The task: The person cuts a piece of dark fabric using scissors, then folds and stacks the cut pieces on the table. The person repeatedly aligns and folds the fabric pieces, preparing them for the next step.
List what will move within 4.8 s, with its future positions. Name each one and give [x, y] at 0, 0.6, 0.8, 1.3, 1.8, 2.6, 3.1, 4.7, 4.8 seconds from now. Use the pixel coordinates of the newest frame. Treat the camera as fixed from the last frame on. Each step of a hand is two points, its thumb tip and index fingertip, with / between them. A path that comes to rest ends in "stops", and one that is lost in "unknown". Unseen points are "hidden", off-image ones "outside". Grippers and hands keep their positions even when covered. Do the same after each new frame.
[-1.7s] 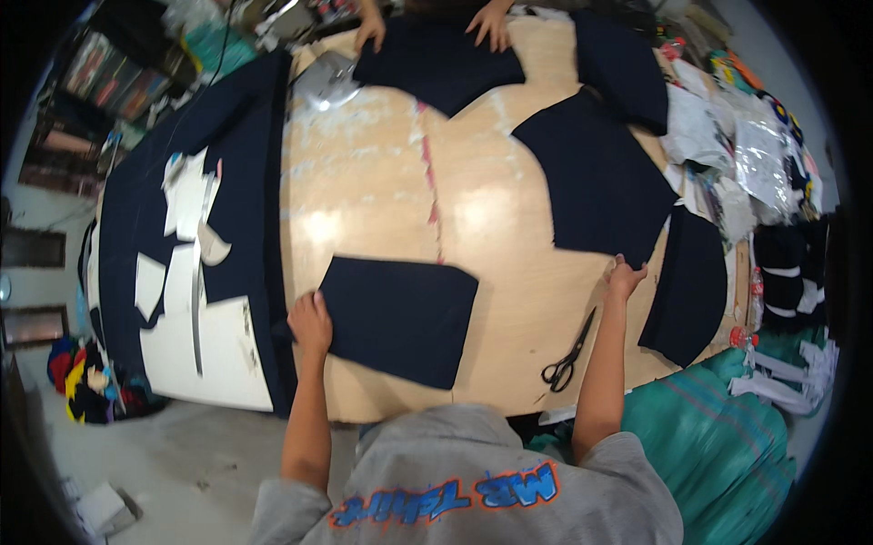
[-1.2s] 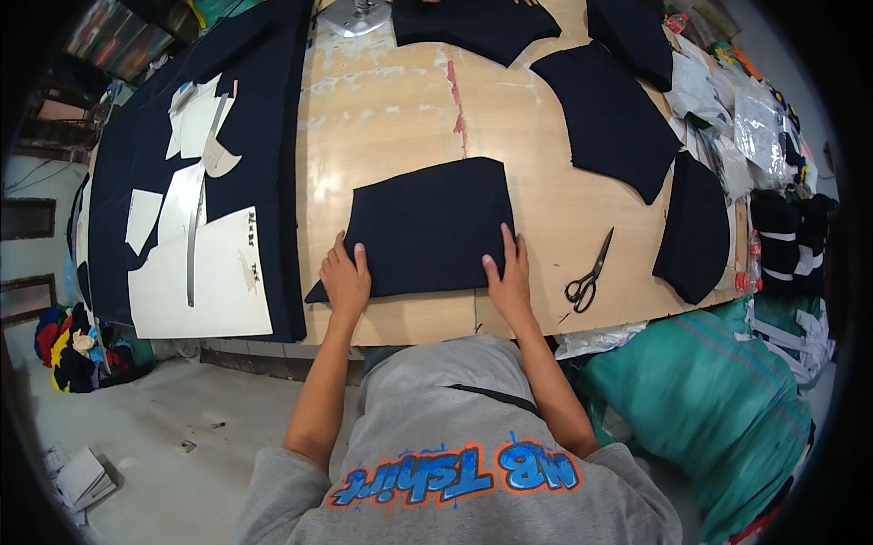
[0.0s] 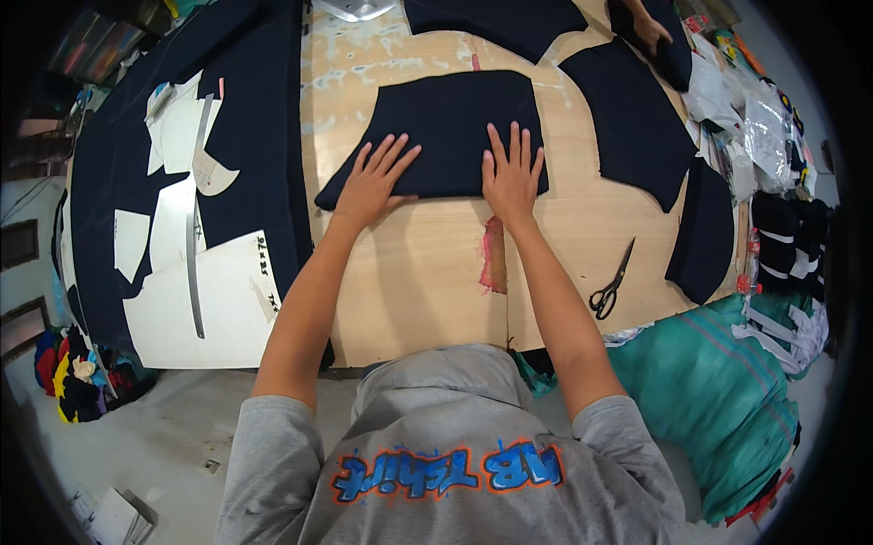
thick stack of navy fabric panels: [447, 140] [442, 107] [443, 107] [455, 110] stops
stack of rounded navy sleeve pieces: [653, 41] [653, 41] [653, 41] [653, 41] [653, 41] [653, 41] [653, 41] [730, 236] [729, 237]
left hand: [415, 202]/[418, 147] [400, 170]/[407, 139] [388, 167]/[398, 143] [369, 199]/[373, 177] [400, 282]/[392, 255] [399, 274]/[381, 257] stops
right hand: [487, 155]/[491, 126] [490, 161]/[486, 132] [493, 168]/[488, 139] [562, 176]/[568, 160] [675, 271]/[665, 272] [673, 272]/[661, 272] [665, 301]/[660, 301] [723, 257]/[715, 265] [722, 260]/[714, 268]

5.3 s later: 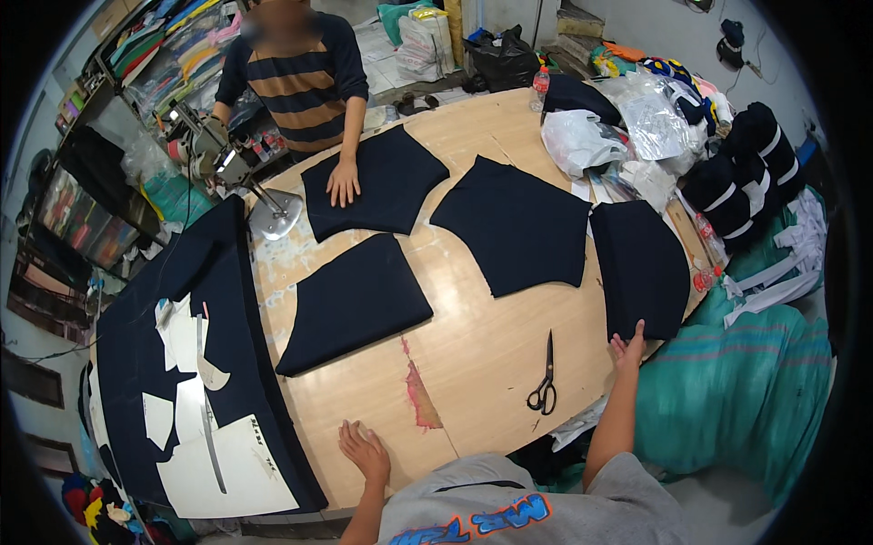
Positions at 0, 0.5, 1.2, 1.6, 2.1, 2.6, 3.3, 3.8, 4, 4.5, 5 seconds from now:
left hand: [370, 433]/[355, 422] [363, 428]/[346, 418] [342, 411]/[324, 409] stops
right hand: [642, 317]/[632, 330] [540, 385]/[560, 365] [542, 390]/[562, 373] [540, 392]/[560, 374] unknown

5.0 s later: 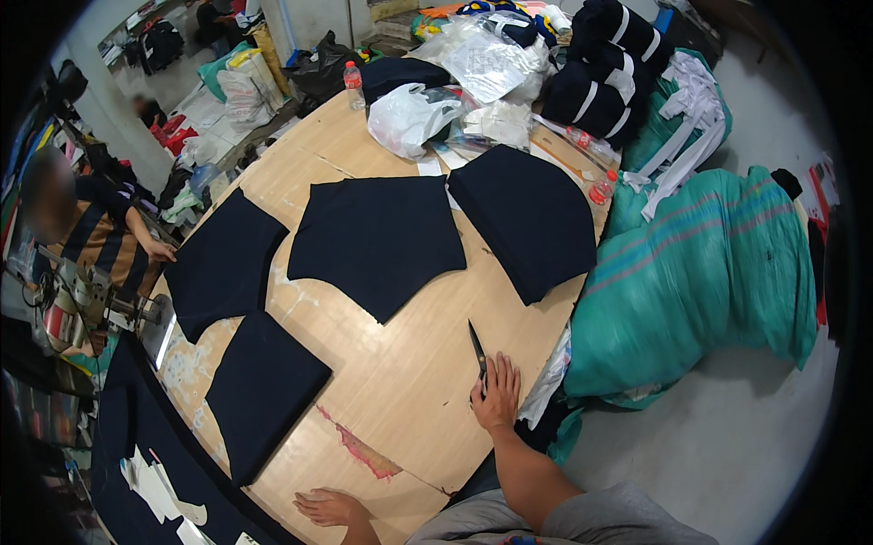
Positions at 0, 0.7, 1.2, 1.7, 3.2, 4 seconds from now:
left hand: [311, 491]/[295, 494] [311, 493]/[295, 496] [312, 490]/[295, 492] [311, 490]/[294, 493] [317, 475]/[298, 476] [323, 478]/[302, 484]
right hand: [478, 384]/[491, 357] [480, 387]/[491, 360] [476, 387]/[488, 360] [475, 388]/[488, 361] [516, 486]/[522, 495] [543, 486]/[551, 497]

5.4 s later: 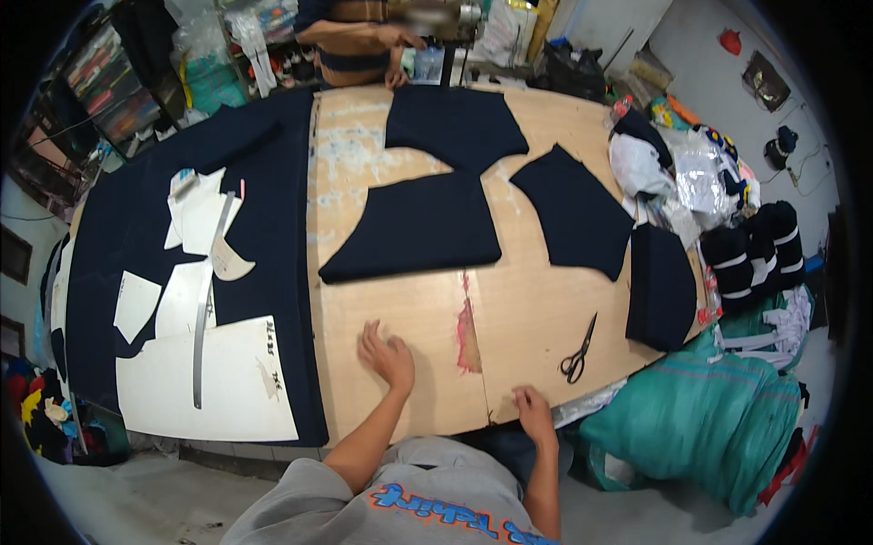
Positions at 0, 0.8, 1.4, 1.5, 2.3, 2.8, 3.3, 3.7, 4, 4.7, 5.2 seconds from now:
single navy fabric panel: hidden [423, 209] [417, 204] [417, 203] [433, 217] [455, 355] [475, 390] [458, 398] [458, 398] [433, 349] [442, 329]
left hand: [389, 337]/[374, 322] [360, 271]/[358, 261] [356, 264]/[354, 258] [356, 263]/[354, 256] [335, 277]/[341, 268] [364, 408]/[362, 403] [373, 398]/[371, 385] [375, 397]/[373, 385] [373, 397]/[372, 385] [374, 400]/[375, 385] [386, 289]/[384, 274]
right hand: [519, 391]/[516, 391] [489, 262]/[487, 250] [491, 247]/[490, 239] [492, 246]/[492, 238] [517, 264]/[514, 253] [508, 399]/[505, 386] [522, 434]/[514, 433] outside/[474, 543] outside/[472, 544] [477, 351]/[488, 328] [486, 289]/[488, 275]

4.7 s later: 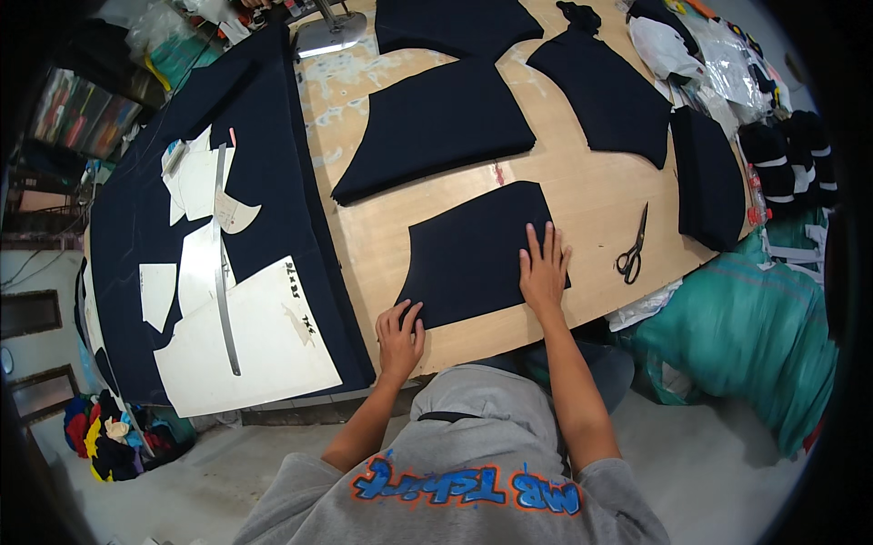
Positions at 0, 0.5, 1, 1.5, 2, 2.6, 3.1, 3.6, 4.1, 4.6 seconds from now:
single navy fabric panel: [475, 255] [482, 227] [482, 227] [482, 227] [482, 227] [482, 227] [482, 227] [482, 227] hidden hidden
single navy fabric panel: hidden hidden [438, 119] [441, 120] [436, 98] [505, 268] [479, 226] [478, 249] [478, 255] [479, 258]
left hand: [419, 323]/[417, 307] [411, 196]/[405, 180] [379, 190]/[375, 178] [373, 185]/[369, 178] [346, 157]/[347, 144] [354, 281]/[353, 272] [354, 297]/[354, 290] [394, 314]/[392, 309] [399, 323]/[396, 318] [400, 331]/[400, 324]
right hand: [524, 252]/[532, 225] [524, 181]/[523, 165] [515, 152]/[512, 141] [516, 145]/[515, 142] [515, 93]/[513, 87] [607, 231]/[608, 225] [589, 233]/[587, 223] [553, 275]/[552, 268] [552, 289]/[551, 280] [558, 296]/[558, 290]

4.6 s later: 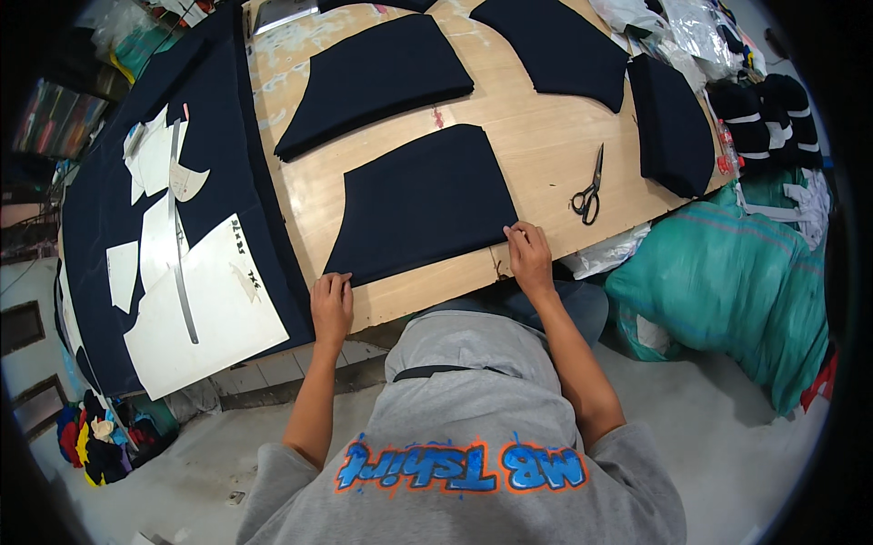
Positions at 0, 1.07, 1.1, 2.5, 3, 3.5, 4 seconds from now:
single navy fabric panel: [421, 203] [420, 214] [421, 215] [419, 215] [410, 208] [405, 215] [411, 216]
left hand: [347, 285]/[346, 277] [353, 294]/[352, 288] [353, 293]/[351, 287] [347, 290]/[335, 281] [349, 270]/[337, 258] [334, 279]/[331, 272] [370, 292]/[363, 268]
right hand: [509, 238]/[508, 231] [514, 234]/[514, 230] [513, 234]/[513, 230] [465, 206]/[455, 176] [479, 202]/[469, 174] [448, 198]/[444, 169] [398, 263]/[381, 235]

